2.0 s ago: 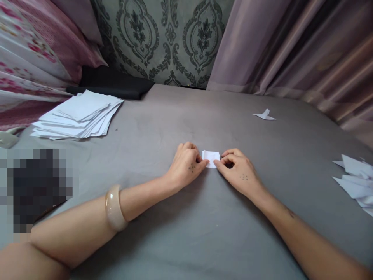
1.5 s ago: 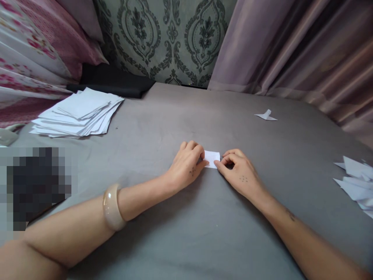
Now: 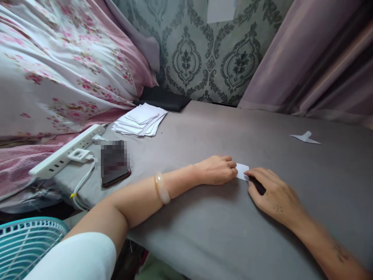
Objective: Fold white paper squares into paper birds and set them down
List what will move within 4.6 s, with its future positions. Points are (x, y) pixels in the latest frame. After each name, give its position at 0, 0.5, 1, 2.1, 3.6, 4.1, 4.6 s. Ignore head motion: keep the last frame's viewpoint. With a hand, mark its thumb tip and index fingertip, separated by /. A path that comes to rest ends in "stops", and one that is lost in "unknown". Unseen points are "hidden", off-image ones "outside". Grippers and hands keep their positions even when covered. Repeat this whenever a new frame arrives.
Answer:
white paper square: (242, 171) (250, 165) (240, 171) (240, 171) (240, 171) (241, 172) (239, 170)
left hand: (235, 176)/(230, 176) (244, 165)/(241, 168) (227, 170)/(238, 165) (236, 169)/(233, 174) (236, 169)/(230, 172) stops
right hand: (252, 182)/(244, 176) (253, 168)/(255, 160) (251, 174)/(246, 171) (248, 174)/(246, 179) (247, 173)/(251, 180) (252, 176)/(259, 180) (244, 173)/(243, 170)

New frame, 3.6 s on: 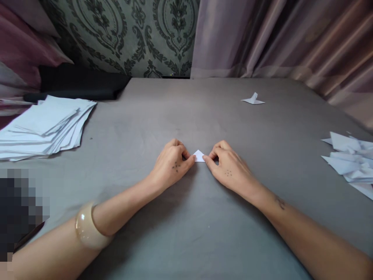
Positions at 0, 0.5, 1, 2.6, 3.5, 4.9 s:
white paper square: (199, 156) (201, 158) (197, 157) (196, 156) (200, 146) (200, 146)
left hand: (194, 157)/(189, 162) (195, 157)/(189, 162) (194, 157)/(189, 162) (186, 157)/(191, 156) (191, 154)/(190, 154) (198, 156)/(198, 140)
right hand: (206, 157)/(211, 162) (212, 158)/(218, 160) (203, 159)/(201, 156) (199, 160)/(201, 152) (210, 141)/(208, 141) (202, 146)/(202, 140)

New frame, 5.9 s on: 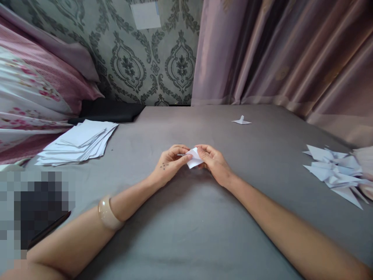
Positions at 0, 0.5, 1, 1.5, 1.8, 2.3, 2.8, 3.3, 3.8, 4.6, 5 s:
white paper square: (194, 158) (186, 152) (185, 159) (186, 159) (194, 163) (191, 157) (188, 157) (186, 158) (189, 156) (191, 153) (192, 153)
left hand: (192, 156)/(190, 155) (184, 146)/(181, 148) (186, 147)/(185, 150) (187, 148)/(186, 152) (193, 154)/(193, 154) (189, 154)/(185, 150) (185, 157)/(177, 143) (187, 164)/(181, 146) (191, 173)/(190, 173) (191, 162)/(188, 166) (192, 162)/(190, 163)
right hand: (197, 149)/(195, 149) (190, 161)/(193, 151) (193, 150)/(191, 153) (191, 159)/(189, 157) (191, 158)/(193, 158) (196, 154)/(201, 148) (201, 160)/(201, 148) (201, 162)/(190, 158) (206, 167)/(198, 168) (202, 166)/(202, 169) (203, 164)/(204, 169)

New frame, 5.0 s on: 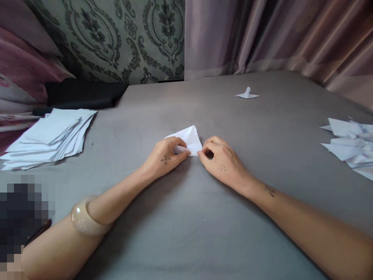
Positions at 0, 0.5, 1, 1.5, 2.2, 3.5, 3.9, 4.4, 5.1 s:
left hand: (189, 152)/(187, 152) (187, 156)/(189, 158) (188, 153)/(187, 157) (190, 151)/(186, 153) (191, 152)/(186, 152) (180, 155)/(180, 154) (181, 149)/(185, 144) (186, 153)/(188, 155) (180, 160)/(193, 159)
right hand: (203, 152)/(204, 158) (205, 157)/(204, 162) (204, 156)/(202, 160) (203, 153)/(206, 159) (209, 153)/(209, 149) (201, 165)/(191, 158) (201, 164)/(189, 158) (201, 164)/(190, 161) (206, 164)/(196, 164)

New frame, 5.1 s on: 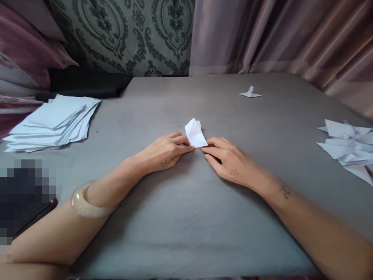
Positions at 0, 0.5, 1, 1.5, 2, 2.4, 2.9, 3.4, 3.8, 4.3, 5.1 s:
left hand: (183, 151)/(196, 151) (183, 147)/(196, 151) (185, 149)/(200, 148) (185, 149)/(200, 147) (186, 149)/(201, 148) (185, 149)/(200, 149) (179, 147)/(192, 147) (182, 149)/(197, 149) (183, 148)/(201, 149) (186, 145)/(191, 145) (187, 144)/(187, 133)
right hand: (208, 156)/(199, 156) (215, 151)/(208, 148) (213, 150)/(203, 150) (210, 149)/(205, 150) (215, 150)/(205, 151) (210, 152)/(198, 151) (196, 156)/(193, 152) (206, 153)/(206, 155) (211, 146)/(210, 149) (202, 144)/(204, 144) (214, 139)/(206, 143)

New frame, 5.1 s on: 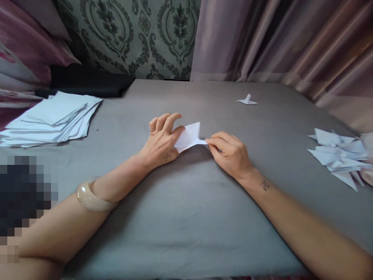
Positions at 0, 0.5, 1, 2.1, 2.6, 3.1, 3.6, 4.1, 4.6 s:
left hand: (188, 145)/(188, 135) (187, 150)/(189, 154) (193, 147)/(186, 150) (193, 146)/(190, 147) (193, 145)/(189, 147) (188, 148)/(184, 149) (187, 140)/(190, 123) (191, 149)/(194, 151) (191, 153)/(196, 154)
right hand: (213, 142)/(206, 145) (209, 149)/(201, 148) (207, 150)/(205, 152) (209, 149)/(209, 149) (209, 151)/(198, 152) (208, 154)/(196, 152) (208, 155)/(194, 150) (207, 154)/(194, 153) (209, 145)/(211, 143)

